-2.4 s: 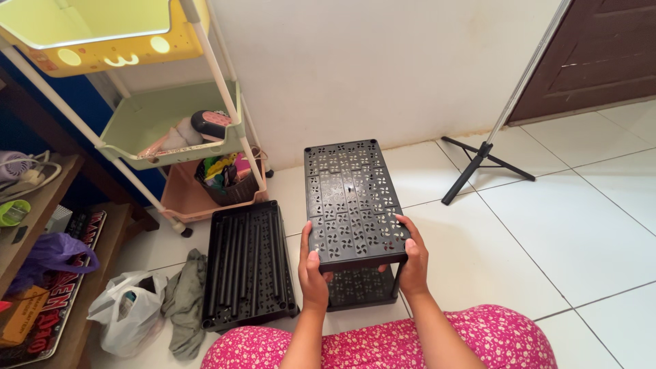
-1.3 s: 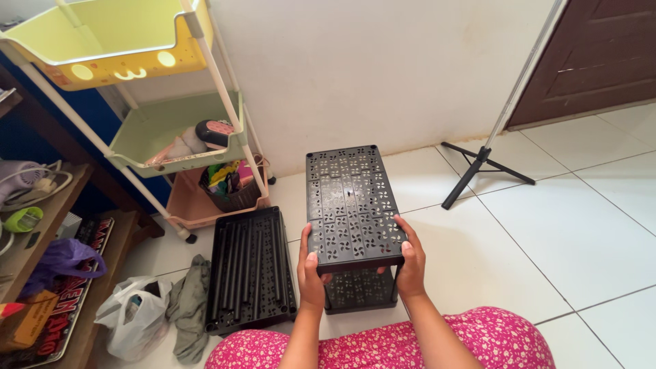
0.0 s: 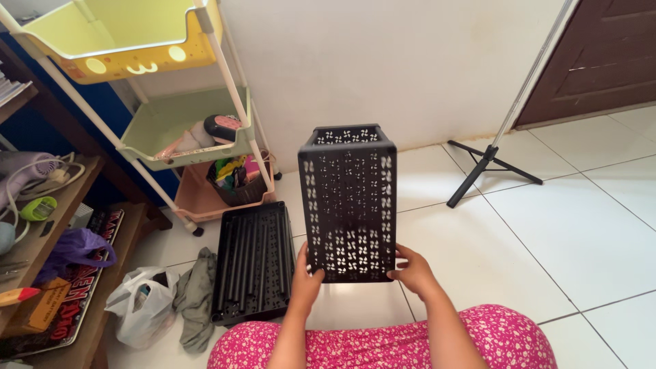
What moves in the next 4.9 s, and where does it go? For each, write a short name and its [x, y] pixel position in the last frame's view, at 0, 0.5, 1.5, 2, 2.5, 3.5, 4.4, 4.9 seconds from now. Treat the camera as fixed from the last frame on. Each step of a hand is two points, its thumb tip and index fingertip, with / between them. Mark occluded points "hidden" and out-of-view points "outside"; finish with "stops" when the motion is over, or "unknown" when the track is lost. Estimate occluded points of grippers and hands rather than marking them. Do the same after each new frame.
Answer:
black perforated plastic shelf rack: [350, 205] [356, 215] stops
left hand: [321, 271]/[307, 240] [307, 261]/[295, 235] [234, 293]/[248, 275] [234, 296]/[251, 280] [260, 272]/[279, 260] [335, 199]/[313, 184] [325, 200]/[316, 199] [324, 200]/[315, 200]
right hand: [390, 277]/[393, 244] [382, 274]/[389, 251] [385, 247]/[392, 230] [393, 244]/[392, 232] [394, 244]/[393, 233] [388, 192]/[404, 171] [388, 186]/[396, 167] [392, 185]/[395, 168]

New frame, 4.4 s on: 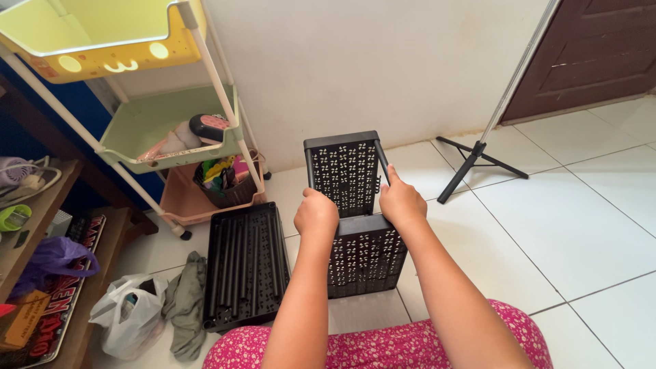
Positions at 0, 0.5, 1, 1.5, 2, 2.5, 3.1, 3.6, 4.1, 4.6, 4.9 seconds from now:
left hand: [319, 202]/[310, 201] [318, 201]/[309, 201] [320, 202]/[304, 177] [320, 202]/[305, 178] [321, 203]/[308, 181] [320, 200]/[308, 195] [319, 197]/[311, 200] [320, 198]/[309, 200] [319, 194]/[310, 201] [321, 198]/[311, 199] [321, 213]/[310, 210]
right hand: [384, 186]/[391, 166] [388, 185]/[390, 167] [383, 182]/[389, 163] [388, 183]/[388, 165] [391, 184]/[392, 171] [391, 186]/[395, 176] [386, 186]/[392, 170] [393, 189]/[392, 172] [392, 190]/[395, 174] [392, 191]/[399, 181] [390, 203]/[397, 190]

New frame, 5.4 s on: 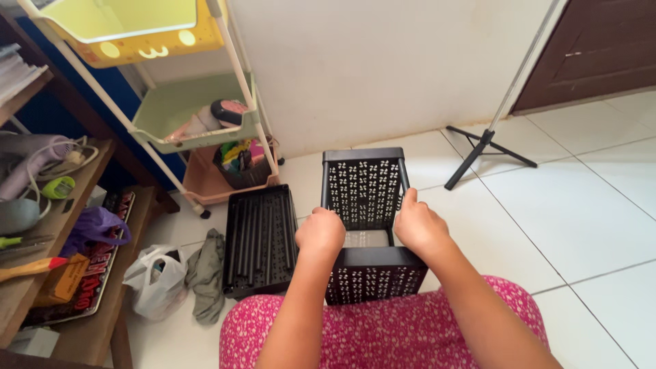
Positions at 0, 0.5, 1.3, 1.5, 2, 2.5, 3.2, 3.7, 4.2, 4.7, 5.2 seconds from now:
left hand: [331, 212]/[318, 220] [333, 157]/[329, 154] [362, 160]/[342, 148] [360, 155]/[344, 151] [348, 156]/[343, 156] [347, 157]/[343, 156] [347, 158]/[343, 154] [345, 158]/[343, 156] [344, 157]/[343, 156] [345, 158]/[344, 152] [341, 176]/[337, 158]
right hand: [404, 213]/[413, 201] [389, 151]/[397, 144] [366, 167]/[384, 147] [370, 158]/[381, 151] [377, 156]/[380, 152] [378, 154]/[382, 153] [378, 157]/[382, 151] [379, 156]/[381, 153] [379, 156]/[382, 153] [378, 155]/[385, 148] [380, 167]/[387, 152]

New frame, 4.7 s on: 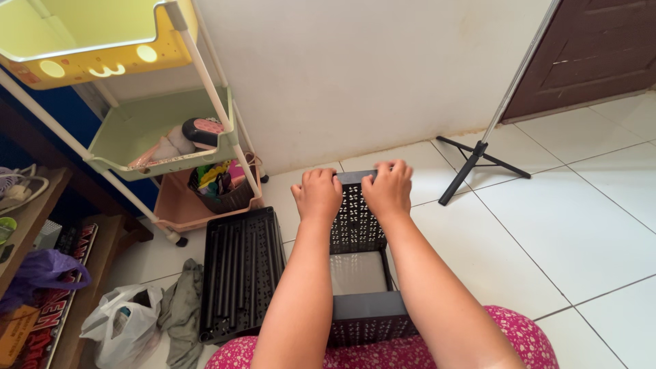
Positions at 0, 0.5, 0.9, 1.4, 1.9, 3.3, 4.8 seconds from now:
black perforated plastic shelf rack: [360, 265] [362, 263] [363, 263] [359, 220] [357, 210] [350, 191] [348, 189]
black plastic rod: hidden hidden hidden hidden hidden [319, 258] [307, 271]
left hand: [335, 180]/[333, 174] [331, 201]/[325, 181] [330, 230]/[323, 205] [277, 241]/[273, 230] [264, 285]/[263, 271] [321, 250]/[312, 235] [303, 250]/[316, 242]
right hand: [371, 177]/[378, 169] [374, 189]/[380, 172] [361, 332]/[348, 260] [348, 251]/[340, 213] [331, 225]/[342, 204] [317, 200]/[337, 185] [313, 201]/[336, 183]

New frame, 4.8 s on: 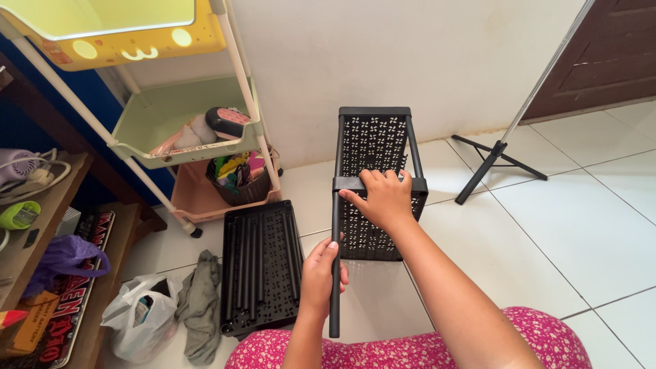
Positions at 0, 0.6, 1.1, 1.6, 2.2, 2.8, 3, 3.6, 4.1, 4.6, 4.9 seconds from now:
black plastic rod: [335, 264] [334, 263] [331, 261] [329, 262] [329, 259] [340, 266] [339, 267] [341, 269] [342, 270] [348, 268] [369, 273]
left hand: [333, 243]/[344, 235] [332, 243]/[345, 235] [327, 241]/[341, 232] [326, 240]/[342, 232] [327, 232]/[345, 227] [335, 194]/[323, 176] [338, 185]/[332, 171] [340, 183]/[342, 180] [346, 181]/[344, 190] stops
right hand: [342, 194]/[365, 176] [344, 191]/[366, 179] [344, 192]/[365, 179] [344, 192]/[365, 179] [344, 196]/[366, 182] [344, 199]/[362, 182] [348, 199]/[362, 181] [348, 205]/[360, 182] [348, 208]/[361, 183] [366, 203]/[368, 164] [369, 271]/[379, 238]

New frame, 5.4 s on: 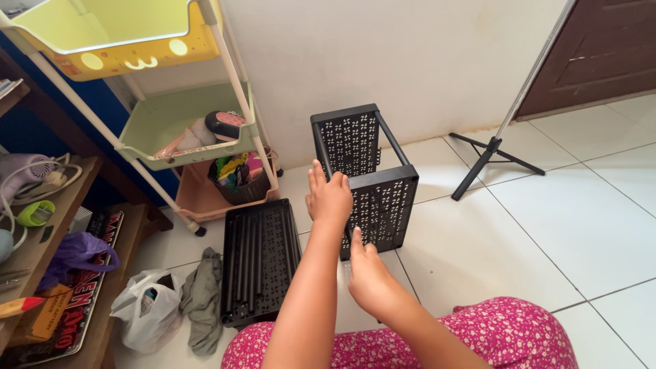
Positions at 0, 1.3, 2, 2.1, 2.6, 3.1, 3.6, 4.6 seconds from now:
black plastic rod: [354, 256] [346, 253] [345, 252] [344, 251] [337, 249] [337, 250] [341, 249] [325, 238]
left hand: [344, 178]/[341, 179] [342, 174]/[341, 177] [342, 174]/[339, 173] [340, 179]/[330, 174] [341, 204]/[332, 202] [319, 197]/[321, 205] [287, 263]/[278, 254] [282, 254]/[271, 250]
right hand: [359, 268]/[361, 230] [339, 241]/[343, 219] [363, 191]/[366, 166] [362, 190]/[367, 167] [364, 187]/[369, 169] [362, 191]/[364, 170] [359, 192]/[364, 168] [363, 195]/[367, 165]

